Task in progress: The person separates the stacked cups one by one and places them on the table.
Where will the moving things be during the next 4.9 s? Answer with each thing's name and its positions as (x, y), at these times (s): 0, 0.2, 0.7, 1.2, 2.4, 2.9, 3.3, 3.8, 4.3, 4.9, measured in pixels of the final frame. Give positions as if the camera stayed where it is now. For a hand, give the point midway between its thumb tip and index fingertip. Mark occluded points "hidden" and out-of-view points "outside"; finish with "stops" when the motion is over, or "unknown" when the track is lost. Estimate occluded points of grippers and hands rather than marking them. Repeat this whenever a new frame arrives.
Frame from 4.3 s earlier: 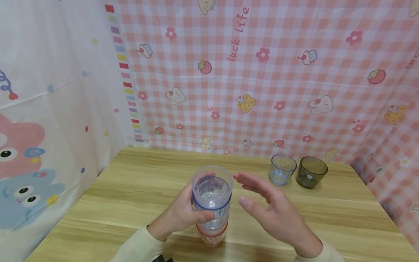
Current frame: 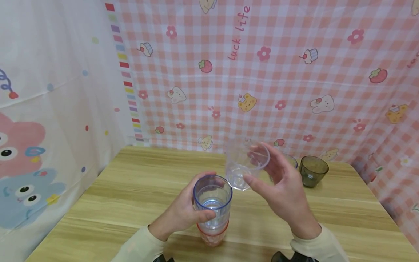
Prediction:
clear plastic cup: (245, 163) (248, 163) (249, 167) (250, 171) (252, 176) (255, 179) (256, 180) (257, 174) (257, 171) (258, 169)
right hand: (248, 160) (250, 160) (250, 164) (250, 168) (254, 170) (254, 173) (257, 175) (255, 173) stops

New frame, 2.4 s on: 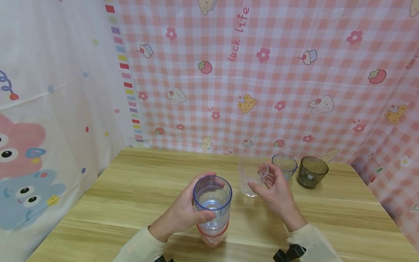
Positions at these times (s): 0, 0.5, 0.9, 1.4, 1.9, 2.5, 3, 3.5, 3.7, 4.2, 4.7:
clear plastic cup: (252, 177) (255, 180) (256, 180) (257, 175) (257, 171) stops
right hand: (254, 171) (254, 174) (256, 175) (255, 174) (255, 172) (254, 174) (259, 172) (260, 174) (260, 174) (263, 175) (264, 178)

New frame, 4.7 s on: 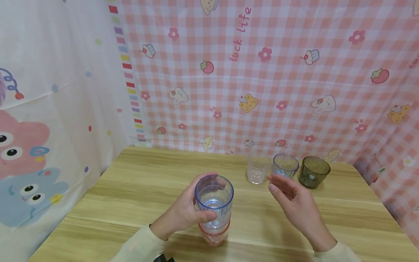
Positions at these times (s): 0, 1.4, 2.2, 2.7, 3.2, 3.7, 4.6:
left hand: (217, 189) (218, 194) (218, 196) stops
right hand: (266, 177) (253, 182) (242, 184) (236, 187) (227, 190) (221, 190) (217, 190)

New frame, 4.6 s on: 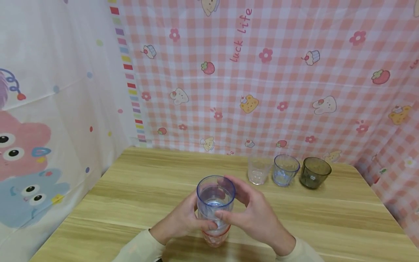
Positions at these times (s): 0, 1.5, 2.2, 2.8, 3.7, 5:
blue-rimmed translucent cup: (216, 199) (218, 186) (227, 176) (240, 168) (239, 173) (238, 186)
right hand: (218, 191) (220, 179) (229, 169) (241, 161) (238, 167) (239, 179)

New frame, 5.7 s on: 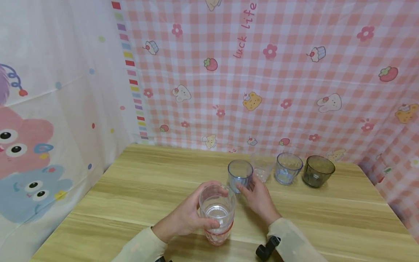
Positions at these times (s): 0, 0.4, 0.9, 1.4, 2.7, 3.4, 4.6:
blue-rimmed translucent cup: (240, 176) (239, 171) (237, 166) stops
right hand: (239, 175) (241, 172) (238, 169) (236, 167) (238, 182) (242, 192) (229, 202)

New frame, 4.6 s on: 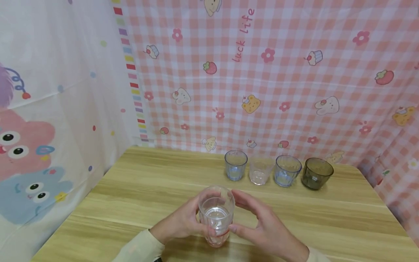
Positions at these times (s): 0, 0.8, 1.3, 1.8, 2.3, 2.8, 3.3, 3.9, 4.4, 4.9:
clear plastic cup: (217, 209) (216, 208) (216, 207) (217, 202) (228, 194) (247, 193) (262, 194) (279, 196) (293, 198) (304, 198)
right hand: (227, 204) (219, 200) (218, 199) (219, 195) (229, 188) (246, 186) (261, 187) (276, 190) (289, 191) (301, 192)

